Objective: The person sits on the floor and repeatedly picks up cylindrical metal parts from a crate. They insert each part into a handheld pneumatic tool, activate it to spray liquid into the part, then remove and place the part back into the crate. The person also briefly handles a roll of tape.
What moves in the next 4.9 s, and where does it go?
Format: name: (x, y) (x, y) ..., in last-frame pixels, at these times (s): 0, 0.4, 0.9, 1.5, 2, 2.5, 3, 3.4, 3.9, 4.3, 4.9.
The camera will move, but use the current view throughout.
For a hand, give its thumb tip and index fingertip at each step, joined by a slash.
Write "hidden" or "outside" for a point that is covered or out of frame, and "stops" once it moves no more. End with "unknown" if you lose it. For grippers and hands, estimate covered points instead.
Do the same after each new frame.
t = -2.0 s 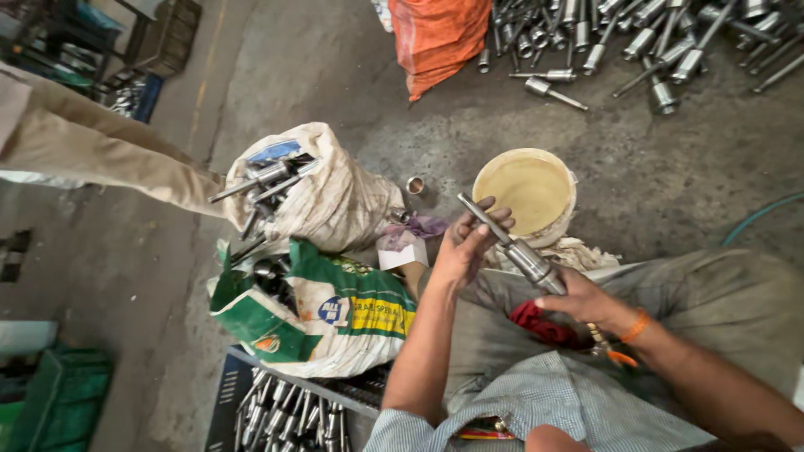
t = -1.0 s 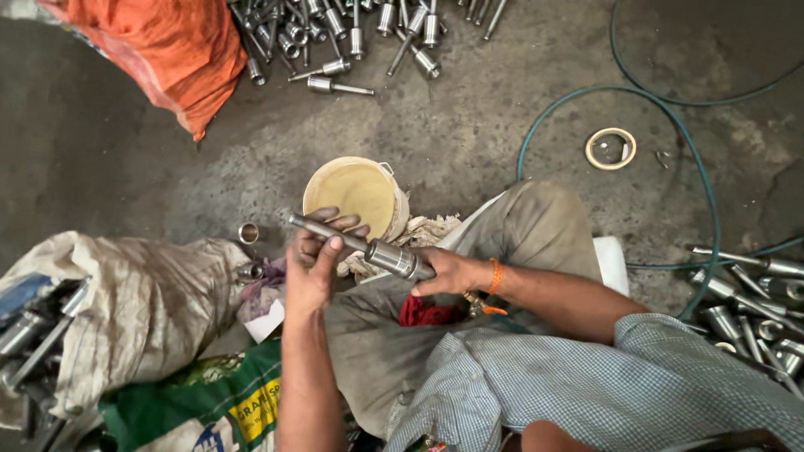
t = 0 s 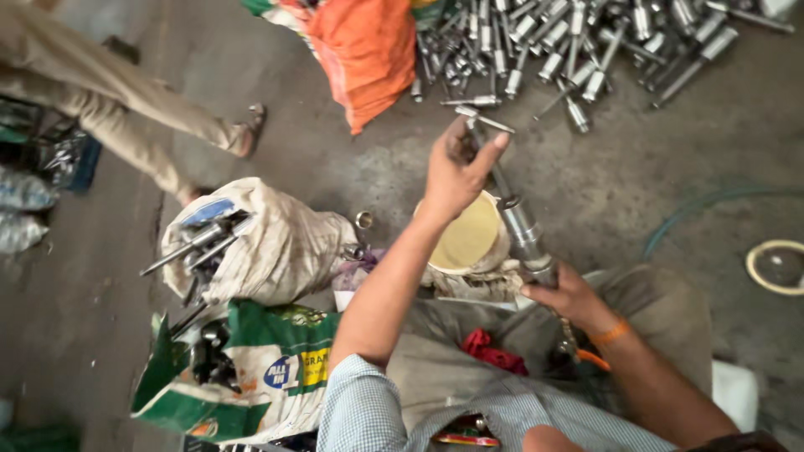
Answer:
steel cylindrical part with long stem: (506, 198) (535, 170) outside hidden hidden hidden hidden hidden hidden hidden hidden
steel cylindrical part with long stem: hidden hidden hidden hidden hidden hidden hidden outside (371, 391) (387, 385) (411, 375)
pneumatic tool with orange valve lever and hose: (545, 275) (522, 291) (521, 265) (555, 274) (607, 235) (584, 242) (559, 260) (490, 276) (465, 381) (477, 388) (476, 393)
left hand: (503, 138)/(489, 143) (538, 157)/(536, 150) (500, 19)/outside (380, 338)/(379, 304) outside outside outside outside (324, 402)/(328, 395) (343, 381)/(343, 380) (372, 370)/(375, 358)
right hand: (524, 290)/(520, 274) (510, 308)/(509, 265) (512, 281)/(512, 249) (537, 286)/(551, 275) (596, 218)/(601, 233) (567, 230)/(581, 245) (545, 257)/(554, 268) (478, 291)/(491, 293) (466, 404)/(453, 363) (478, 400)/(462, 367) (469, 419)/(458, 389)

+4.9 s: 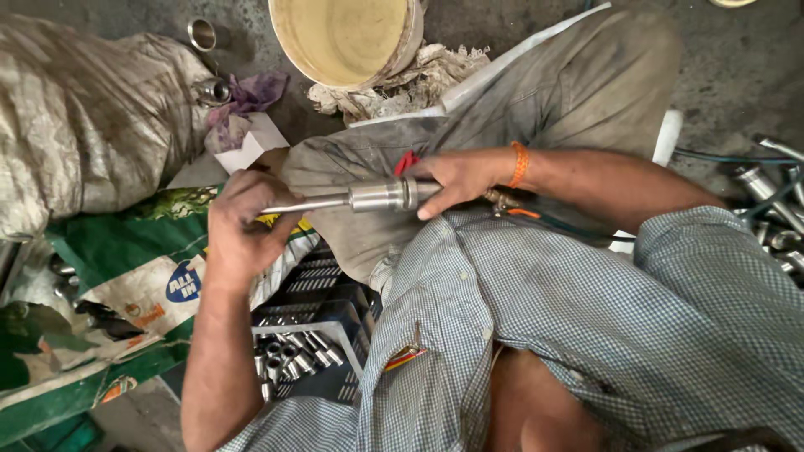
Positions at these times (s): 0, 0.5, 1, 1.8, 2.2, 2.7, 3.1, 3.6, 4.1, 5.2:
steel cylindrical part with long stem: (350, 198) (353, 185) (351, 175) (356, 100) (360, 153) (369, 137) outside outside (420, 81) (335, 33)
pneumatic tool with orange valve lever and hose: (427, 191) (428, 170) (428, 166) (427, 118) (434, 154) (442, 149) (455, 46) (454, 57) (468, 151) (382, 82)
left hand: (300, 211)/(297, 197) (276, 193)/(273, 210) (271, 201)/(246, 155) (254, 148)/(305, 71) (250, 130)/(286, 46) (303, 99)/(319, 53) (483, 196)/(476, 166) (460, 113)/(455, 121) (431, 148)/(475, 143) (339, 55)/(404, 39)
right hand: (427, 219)/(407, 193) (429, 194)/(406, 158) (422, 197)/(395, 157) (417, 148)/(408, 110) (425, 185)/(410, 156) (433, 180)/(416, 152) (426, 59)/(433, 53) (426, 72)/(435, 62) (471, 166)/(471, 161) (414, 152)/(397, 82)

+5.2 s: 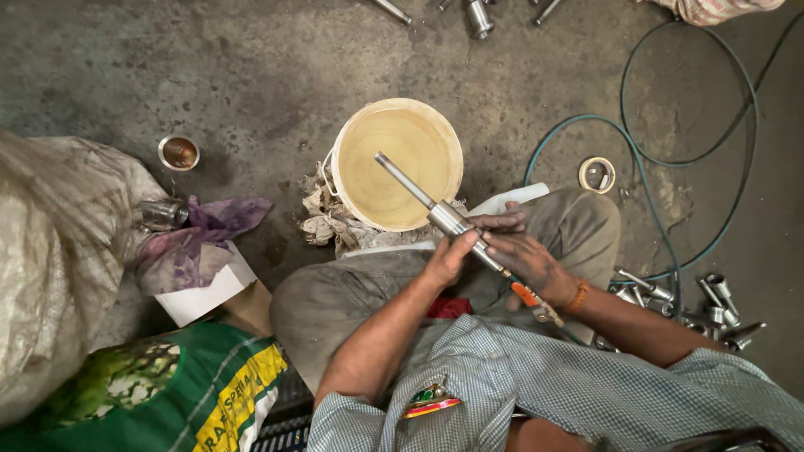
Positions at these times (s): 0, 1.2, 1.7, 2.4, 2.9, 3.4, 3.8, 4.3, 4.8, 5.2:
steel cylindrical part with long stem: (433, 207) (431, 196) (443, 236) (451, 215) stops
pneumatic tool with orange valve lever and hose: (485, 252) (493, 234) (490, 287) (503, 259) (504, 245) (502, 248) (503, 247) (501, 250) (489, 248) (491, 249)
small white chalk piece: (604, 181) hidden hidden hidden (621, 169) (600, 175) (599, 174) (598, 177) (417, 166) (407, 162)
left hand: (473, 234)/(511, 224) (449, 215)/(493, 204) (476, 283)/(481, 260) (484, 247)/(487, 238) (482, 239)/(494, 231) (476, 235)/(489, 228) (476, 233)/(493, 228) (487, 238)/(503, 238) (491, 240)/(469, 216) (493, 237)/(474, 219)
right hand: (506, 310)/(489, 251) (507, 281)/(493, 239) unknown

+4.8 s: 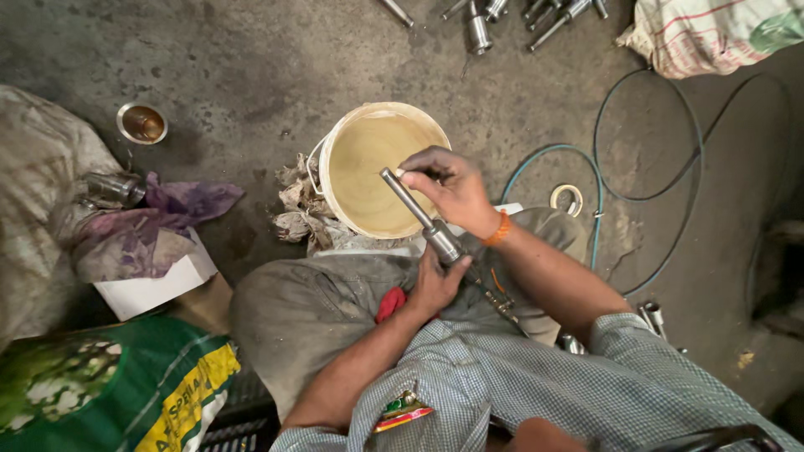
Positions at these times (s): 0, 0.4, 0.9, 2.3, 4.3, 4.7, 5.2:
steel cylindrical part with long stem: (427, 225) (430, 224) (428, 225) (424, 223) (413, 259) (425, 367) (542, 392)
pneumatic tool with orange valve lever and hose: (464, 266) (465, 267) (462, 272) (454, 271) (428, 299) (431, 331) (494, 359)
left hand: (466, 259)/(447, 231) (469, 256)/(452, 236) (467, 258)/(452, 239) (457, 256)/(446, 240) (413, 272)/(418, 268) (421, 336)/(428, 308) (556, 408)/(541, 363)
right hand: (407, 177)/(405, 168) (393, 176)/(394, 169) (395, 188)/(395, 178) (407, 180)/(407, 170) (554, 328)/(531, 332) (486, 327)/(484, 300) (504, 364)/(475, 369)

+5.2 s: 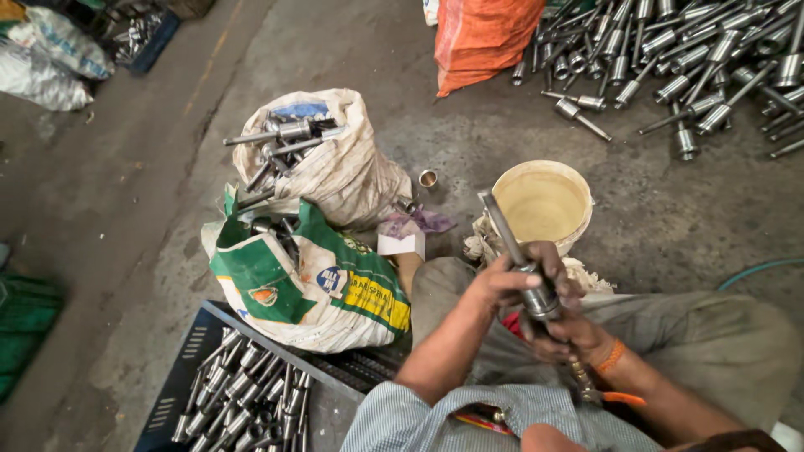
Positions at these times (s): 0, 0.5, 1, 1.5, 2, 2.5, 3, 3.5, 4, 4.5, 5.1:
steel cylindrical part with long stem: (520, 261) (506, 249) (508, 246) (502, 254) (481, 277) (536, 288) (695, 337) outside outside hidden hidden
pneumatic tool with orange valve lever and hose: (550, 326) (540, 298) (542, 293) (535, 296) (520, 322) (519, 320) (601, 346) outside outside outside (707, 252)
left hand: (528, 277)/(545, 270) (528, 239)/(525, 241) (521, 271)/(517, 239) (509, 257)/(500, 241) (504, 285)/(504, 273) (511, 301)/(515, 255) (670, 319)/(689, 260) (613, 290)/(643, 276) (625, 279)/(644, 262) (548, 262)/(552, 240) (371, 339)/(363, 317)
right hand: (553, 327)/(533, 335) (524, 306)/(527, 288) (524, 302)/(528, 283) (520, 300)/(533, 270) (500, 334)/(498, 311) (507, 335)/(521, 307) (580, 349)/(618, 328) outside outside outside/(789, 445) (699, 238)/(697, 266)

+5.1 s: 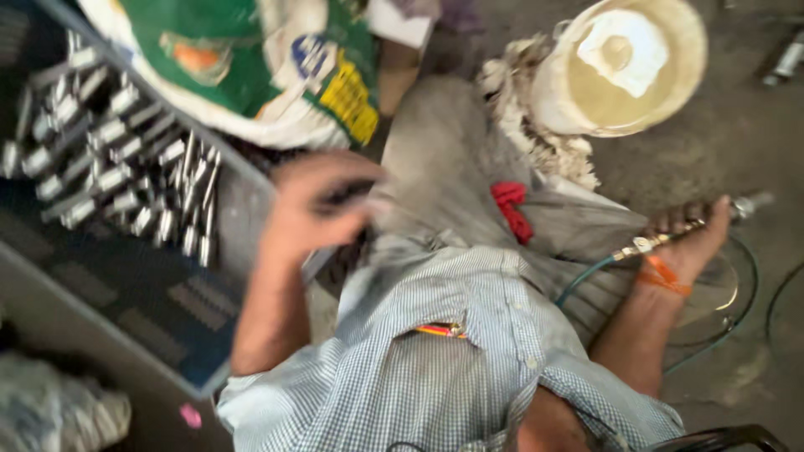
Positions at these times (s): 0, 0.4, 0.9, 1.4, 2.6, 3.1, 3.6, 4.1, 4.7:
steel cylindrical part with long stem: hidden hidden hidden hidden (658, 144) (632, 158) (596, 178) (586, 139) (701, 152)
pneumatic tool with orange valve lever and hose: (716, 216) (703, 206) (672, 209) (667, 185) (614, 223) (588, 218) (584, 232) (581, 200) (635, 206)
left hand: (375, 207)/(372, 175) (113, 170)/(87, 161) (120, 192)/(113, 176) (173, 150)/(147, 139) (692, 215)/(672, 189) (702, 137)/(742, 54) (673, 98)/(674, 27) (567, 93)/(595, 54) (570, 305)/(605, 284)
right hand: (723, 200)/(695, 222) (719, 198)/(696, 212) (683, 195)/(666, 219) (668, 170)/(655, 183) (601, 239)/(578, 216) (568, 234)/(594, 180) (563, 251)/(559, 209) (559, 204)/(581, 171) (611, 205)/(617, 194)

